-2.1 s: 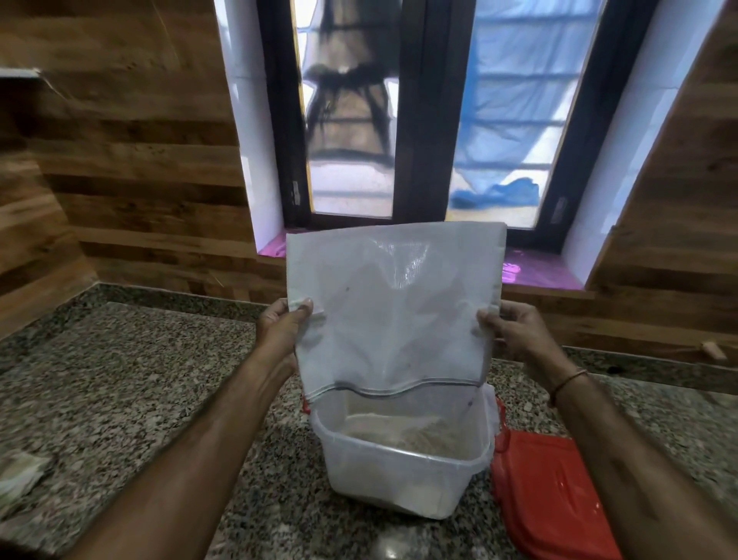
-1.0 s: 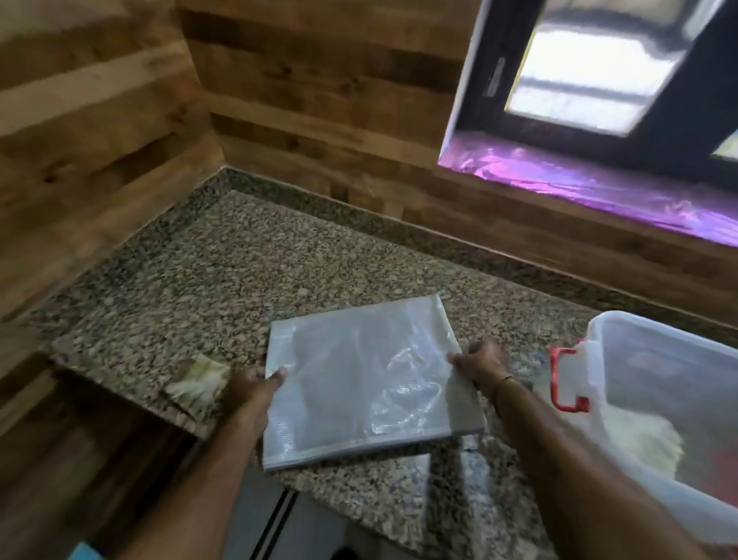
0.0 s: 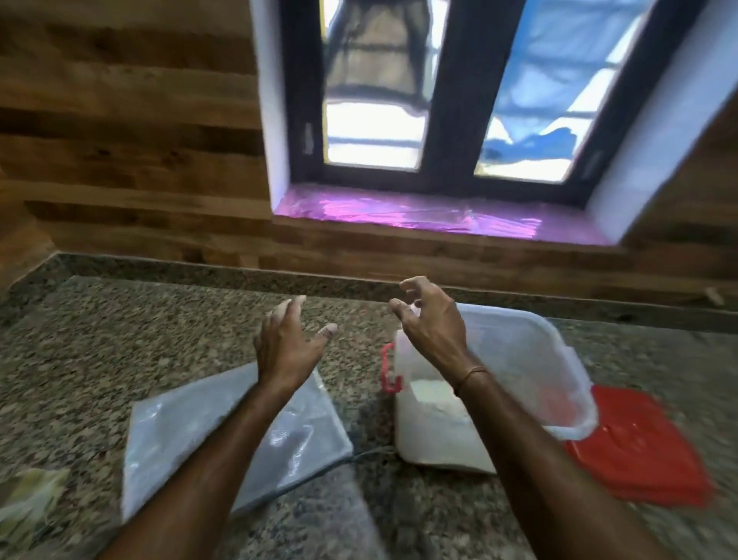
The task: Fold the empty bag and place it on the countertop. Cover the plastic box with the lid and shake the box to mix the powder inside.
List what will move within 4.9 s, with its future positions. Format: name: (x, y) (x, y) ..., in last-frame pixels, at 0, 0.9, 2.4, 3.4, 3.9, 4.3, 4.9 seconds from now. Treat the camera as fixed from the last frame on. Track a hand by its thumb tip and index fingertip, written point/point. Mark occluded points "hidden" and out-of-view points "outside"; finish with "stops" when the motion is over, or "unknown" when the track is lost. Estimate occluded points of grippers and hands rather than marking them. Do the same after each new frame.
clear plastic box: (490, 387) (490, 387) (490, 387) (490, 387) (490, 387) (487, 436) (496, 356)
red lid: (632, 445) (611, 441) (609, 331) (491, 360) (490, 362) (490, 364) (503, 295)
left hand: (334, 323)/(301, 298) (621, 382)/(572, 325) (605, 301)/(530, 279) (461, 330)/(396, 329) (445, 338)/(404, 340) (440, 338)/(400, 322) (470, 269)/(446, 293)
right hand: (391, 301)/(400, 290) (656, 448)/(687, 438) (692, 336)/(684, 323) (561, 347)/(576, 348) (565, 347)/(579, 349) (562, 350)/(584, 333) (562, 277)/(567, 293)

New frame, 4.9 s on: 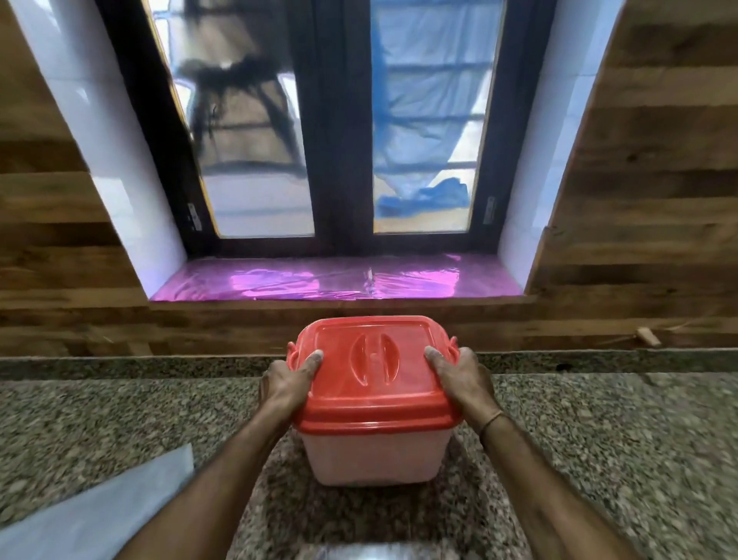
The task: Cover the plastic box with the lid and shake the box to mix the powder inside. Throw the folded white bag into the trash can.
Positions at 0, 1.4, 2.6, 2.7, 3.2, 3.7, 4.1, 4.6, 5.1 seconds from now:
white plastic bag: (98, 514) (140, 556) outside outside outside (218, 448) outside outside outside
clear plastic box: (376, 441) (383, 396) stops
red lid: (374, 369) (390, 335) stops
left hand: (321, 349)/(307, 375) (81, 547)/(45, 534) (103, 552)/outside (109, 542)/(100, 552) outside (63, 511)/(66, 530) outside outside outside
right hand: (426, 346)/(446, 359) (190, 552)/(221, 547) outside outside outside (234, 462)/(231, 480) outside outside outside

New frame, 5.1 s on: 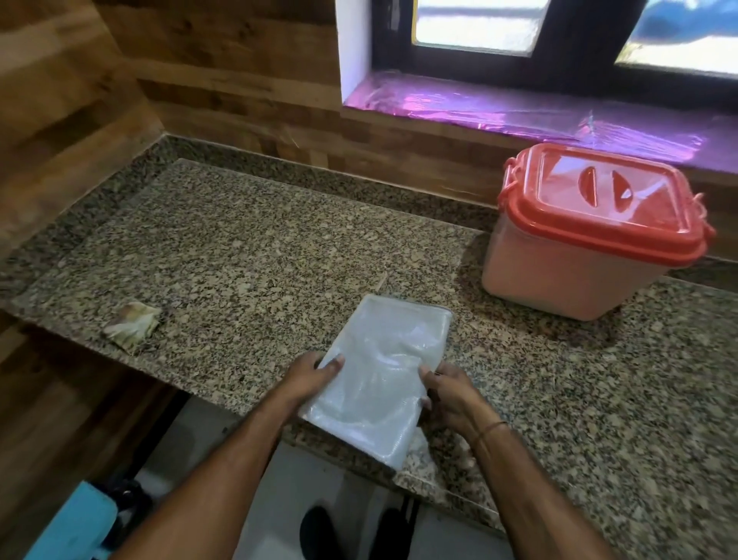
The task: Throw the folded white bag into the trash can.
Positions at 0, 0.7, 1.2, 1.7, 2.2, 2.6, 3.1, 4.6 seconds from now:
white plastic bag: (381, 375) (338, 316) (186, 395) outside outside outside outside (109, 538)
blue dustpan: (74, 525) (74, 525) (74, 525) (74, 525) (74, 525) (74, 525) (97, 527) (143, 475)
left hand: (344, 359)/(336, 368) (302, 331)/(298, 345) (101, 455)/(99, 449) outside outside outside outside (22, 482)/(17, 460)
right hand: (417, 369)/(410, 369) (387, 311)/(375, 330) (184, 407)/(217, 418) outside outside (54, 549)/(57, 557) outside (125, 532)/(140, 538)

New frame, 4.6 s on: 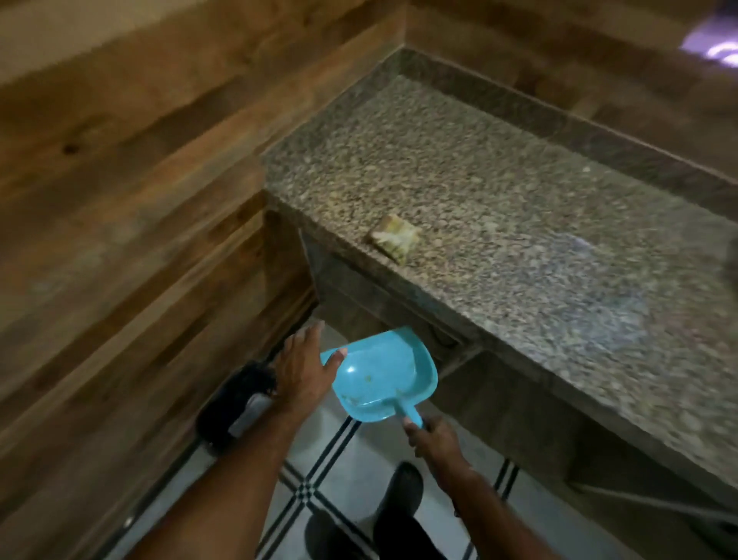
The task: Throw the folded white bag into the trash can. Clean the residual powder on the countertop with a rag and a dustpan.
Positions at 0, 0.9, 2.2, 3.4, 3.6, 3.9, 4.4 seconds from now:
stained yellowish rag: (394, 238) (422, 238) (654, 358) outside (643, 333) outside (686, 320)
blue dustpan: (383, 374) (435, 353) (634, 490) (649, 505) (663, 514) (652, 503) (665, 501)
left hand: (345, 351)/(319, 329) (425, 258)/(419, 232) (658, 371)/(660, 358) outside (662, 338)/(651, 327) outside (697, 325)/(700, 323)
right hand: (404, 421)/(407, 429) (450, 395)/(451, 402) (647, 553)/(640, 556) outside outside (665, 557)/outside (651, 534)/(647, 535)

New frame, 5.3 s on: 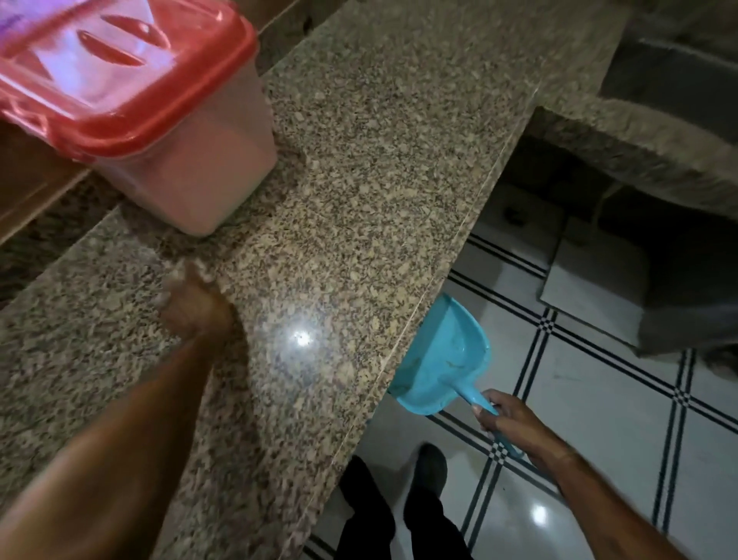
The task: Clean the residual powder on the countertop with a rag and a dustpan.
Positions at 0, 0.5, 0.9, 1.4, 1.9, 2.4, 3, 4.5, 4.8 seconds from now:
stained yellowish rag: (193, 274) (233, 246) (345, 199) (387, 173) (454, 170) (420, 261) (320, 370) (386, 333) (432, 354)
blue dustpan: (442, 358) (449, 323) (466, 288) (477, 277) (476, 272) (470, 293) (461, 344) (427, 388) (449, 379)
left hand: (210, 281)/(196, 281) (247, 264)/(235, 261) (355, 199)/(346, 205) (388, 172)/(381, 171) (458, 168)/(463, 166) (430, 263)/(430, 258) (318, 368)/(310, 354) (389, 336)/(384, 343) (429, 360)/(428, 367)
right hand: (473, 408)/(472, 411) (484, 365)/(483, 368) (506, 321)/(508, 324) (521, 310)/(522, 312) (510, 306)/(510, 308) (513, 330)/(511, 334) (517, 380)/(516, 383) (475, 413)/(476, 414) (490, 409)/(495, 411)

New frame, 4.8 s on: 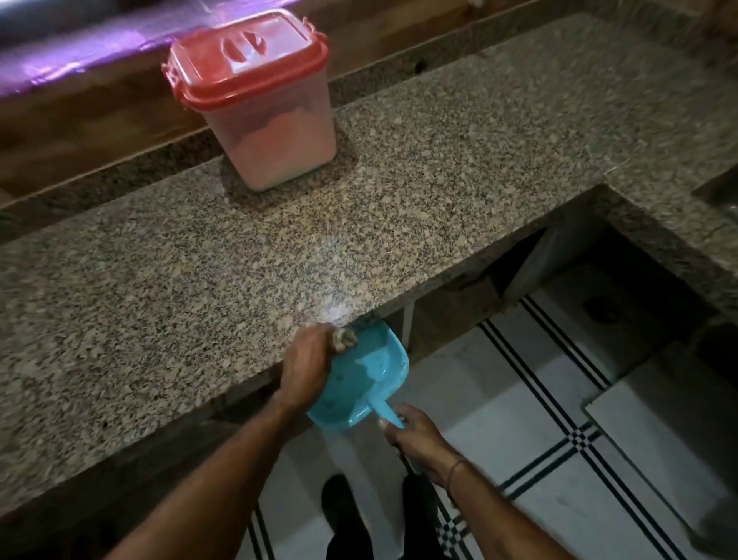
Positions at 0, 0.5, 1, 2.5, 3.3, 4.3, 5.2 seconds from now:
stained yellowish rag: (343, 338) (339, 312) (341, 311) (194, 495) outside outside outside
blue dustpan: (361, 376) (355, 380) (354, 375) (248, 511) outside outside outside
left hand: (335, 339)/(336, 347) (337, 308)/(338, 317) (334, 318)/(331, 321) (208, 500)/(204, 510) outside outside outside
right hand: (381, 422)/(386, 427) (386, 422)/(388, 424) (391, 414)/(394, 416) (302, 544)/(311, 537) outside outside outside

